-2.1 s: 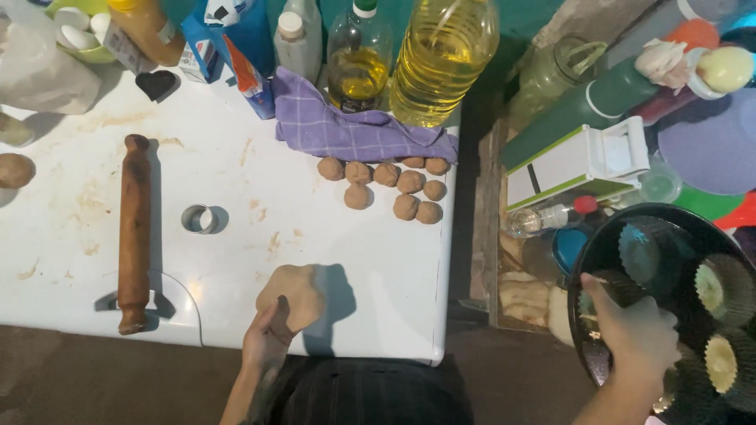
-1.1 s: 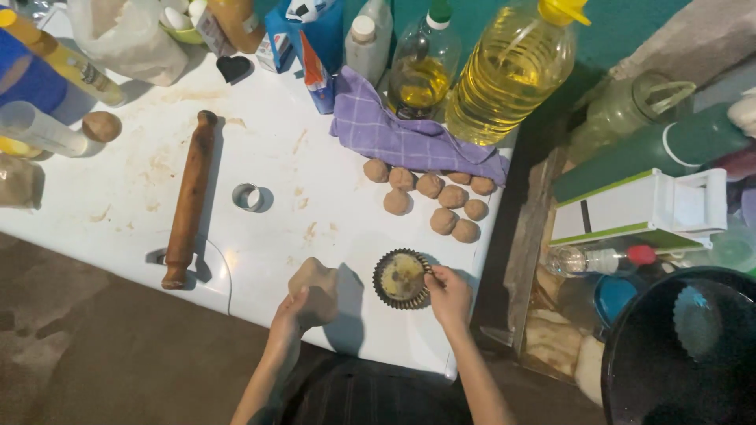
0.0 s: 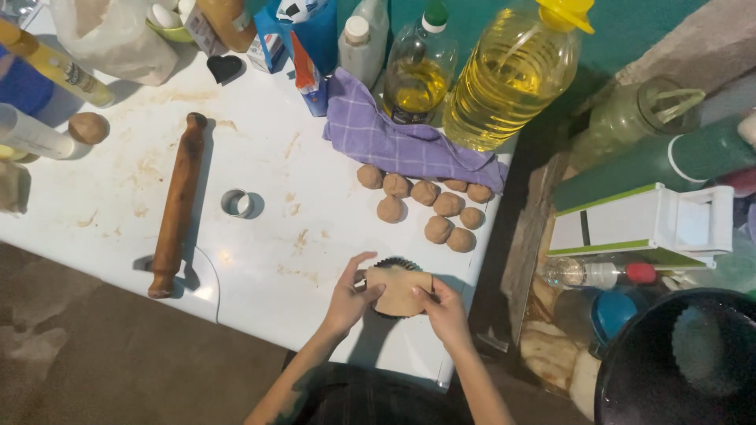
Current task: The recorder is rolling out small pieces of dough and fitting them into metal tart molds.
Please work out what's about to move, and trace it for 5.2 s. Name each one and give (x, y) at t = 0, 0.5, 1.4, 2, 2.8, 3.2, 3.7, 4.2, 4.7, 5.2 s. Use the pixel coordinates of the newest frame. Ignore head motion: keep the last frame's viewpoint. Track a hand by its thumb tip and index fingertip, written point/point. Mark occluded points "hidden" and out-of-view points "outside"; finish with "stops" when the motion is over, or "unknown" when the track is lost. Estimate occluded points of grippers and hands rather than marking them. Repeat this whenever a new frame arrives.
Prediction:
left hand: (382, 287)/(371, 254) (389, 303)/(386, 266) (376, 303)/(380, 266) (377, 295)/(377, 262) (374, 294)/(359, 268) (375, 287)/(358, 267) (373, 281)/(369, 269) (371, 283)/(376, 264) (376, 279)/(373, 273) (381, 279)/(371, 266)
right hand: (415, 289)/(412, 280) (408, 296)/(409, 269) (403, 297)/(411, 267) (405, 290)/(422, 275) (403, 291)/(416, 283) (400, 296)/(414, 287) (390, 274)/(387, 262) (395, 282)/(394, 272) (394, 279)/(393, 268) (388, 271)/(392, 261)

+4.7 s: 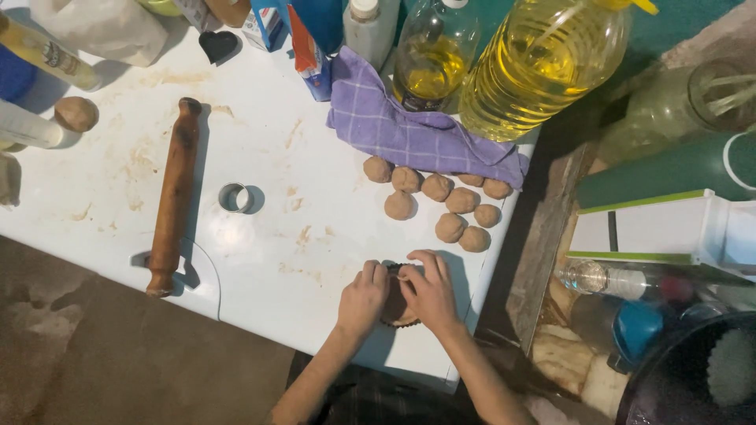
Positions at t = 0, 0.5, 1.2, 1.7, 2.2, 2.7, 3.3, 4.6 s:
flat round piece of dough: (398, 297) (400, 300) (398, 307) (398, 308) (397, 304) (396, 303) (401, 308) (411, 314)
fluted metal tart mold: (398, 296) (400, 298) (398, 307) (398, 308) (397, 304) (396, 303) (401, 308) (411, 314)
left hand: (384, 281)/(381, 275) (390, 282)/(380, 267) (387, 284)/(385, 271) (380, 289)/(385, 275) (377, 288)/(380, 272) (376, 297)/(383, 273) (379, 298)/(388, 271) (404, 354)/(397, 281)
right hand: (403, 283)/(402, 271) (397, 273)/(401, 263) (396, 281)/(395, 270) (389, 289)/(394, 273) (400, 301)/(405, 270) (410, 290)/(419, 285) (398, 287)/(408, 275) (407, 292)/(418, 282)

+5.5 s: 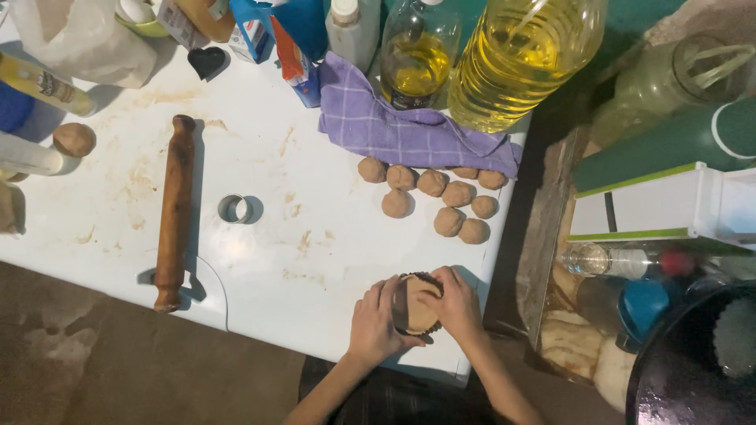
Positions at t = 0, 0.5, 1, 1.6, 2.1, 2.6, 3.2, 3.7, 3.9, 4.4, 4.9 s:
left hand: (422, 350)/(394, 276) (426, 345)/(392, 276) (433, 338)/(389, 272) (417, 339)/(390, 263) (428, 339)/(406, 270) (431, 340)/(405, 270) (428, 344)/(398, 264) (426, 344)/(401, 266) (429, 342)/(404, 270) (428, 339)/(400, 270) (421, 360)/(385, 273)
right hand: (418, 290)/(432, 279) (425, 292)/(447, 290) (434, 296)/(447, 297) (433, 290)/(445, 280) (427, 286)/(438, 280) (417, 281)/(426, 267) (410, 282)/(413, 268) (408, 284)/(413, 270) (414, 290)/(428, 268) (427, 288)/(445, 286) (431, 289)/(446, 283)

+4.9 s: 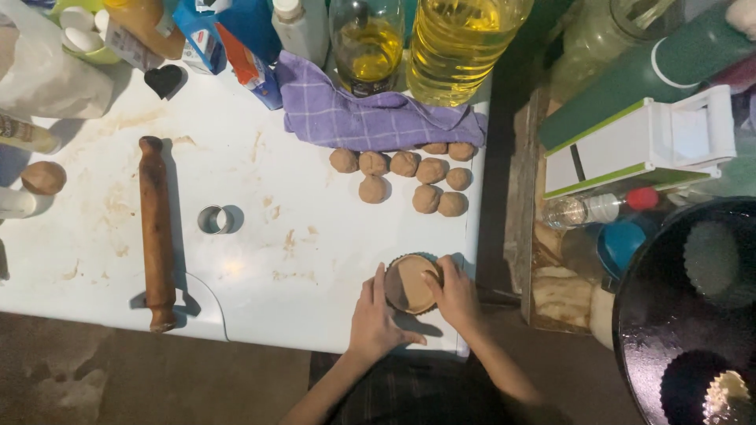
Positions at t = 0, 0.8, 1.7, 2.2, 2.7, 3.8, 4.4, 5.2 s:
flat round piece of dough: (412, 283) (412, 298) (415, 298) (417, 300) (415, 301) (684, 337) stops
fluted metal tart mold: (412, 283) (412, 298) (415, 298) (417, 300) (416, 301) (683, 338) stops
small piece of dough: (372, 189) (372, 189) (372, 189) (372, 189) (372, 189) (372, 189) (381, 191) (368, 254)
wooden rolling pin: (157, 234) (157, 234) (157, 234) (157, 234) (157, 234) (157, 234) (157, 234) (175, 235)
left hand: (426, 342)/(378, 263) (417, 335)/(396, 265) (419, 336)/(396, 269) (422, 337)/(397, 270) (422, 335)/(391, 272) outside/(675, 322) (307, 350)/(294, 330) (191, 268)/(161, 273)
right hand: (426, 272)/(440, 264) (408, 271)/(420, 266) (420, 287)/(438, 274) (429, 289)/(442, 285) (426, 295)/(441, 287) (471, 309)/(472, 299) (365, 197)/(388, 186) (355, 304)/(367, 259)

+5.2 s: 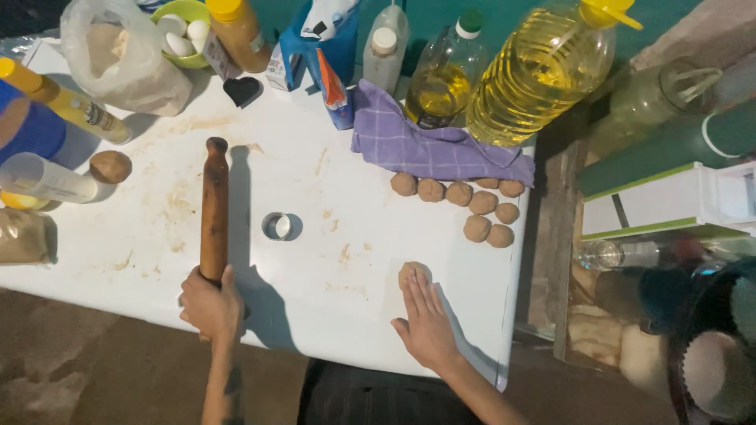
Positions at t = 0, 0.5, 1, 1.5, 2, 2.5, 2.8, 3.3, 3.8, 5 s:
small piece of dough: (412, 275) (410, 274) (410, 274) (410, 274) (404, 289) (394, 296) stops
wooden rolling pin: (214, 236) (408, 291) (407, 261) (404, 306) (312, 376) (340, 336) (391, 316) (401, 277) (399, 304) (379, 300)
left hand: (231, 269)/(199, 270) (371, 308)/(372, 277) (378, 239)/(359, 208) (364, 317)/(361, 287) (280, 423)/(254, 405) (303, 378)/(285, 348) (354, 335)/(353, 303) (368, 241)/(352, 235) (371, 294)/(348, 265) (370, 336)/(349, 305)
right hand: (393, 323)/(409, 280) (444, 307)/(451, 273) (437, 251)/(459, 218) (430, 333)/(452, 289) (404, 275)/(412, 266) (440, 323)/(463, 277) (431, 332)/(437, 296) (441, 266)/(455, 233) (437, 312)/(455, 279) (411, 292)/(414, 261)

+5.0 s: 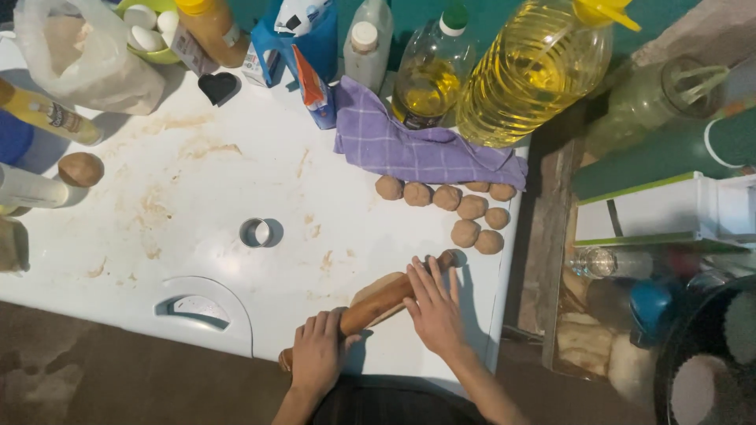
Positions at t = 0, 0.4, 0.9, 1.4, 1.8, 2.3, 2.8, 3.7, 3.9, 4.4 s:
small piece of dough: (382, 295) (382, 295) (382, 295) (382, 295) (382, 295) (382, 295) (382, 295) (379, 295) (398, 310) (408, 324)
wooden rolling pin: (372, 308) (375, 312) (376, 314) (377, 315) (378, 314) (379, 317) (376, 319) (365, 302) (381, 311) (392, 326)
left hand: (363, 343)/(343, 309) (359, 339)/(343, 309) (360, 341)/(344, 312) (362, 343)/(345, 313) (362, 341)/(346, 311) (358, 345)/(345, 314) (364, 346)/(341, 315) (358, 347)/(335, 300) (340, 336)/(339, 314) (350, 350)/(351, 326)
right hand: (406, 299)/(411, 267) (411, 268)/(412, 265) (391, 281)/(396, 279) (405, 268)/(408, 269) (456, 265)/(449, 269) (567, 311)/(563, 300) (486, 291)/(500, 268) (417, 276)/(427, 258) (430, 307)/(434, 323) (421, 317)/(414, 320)

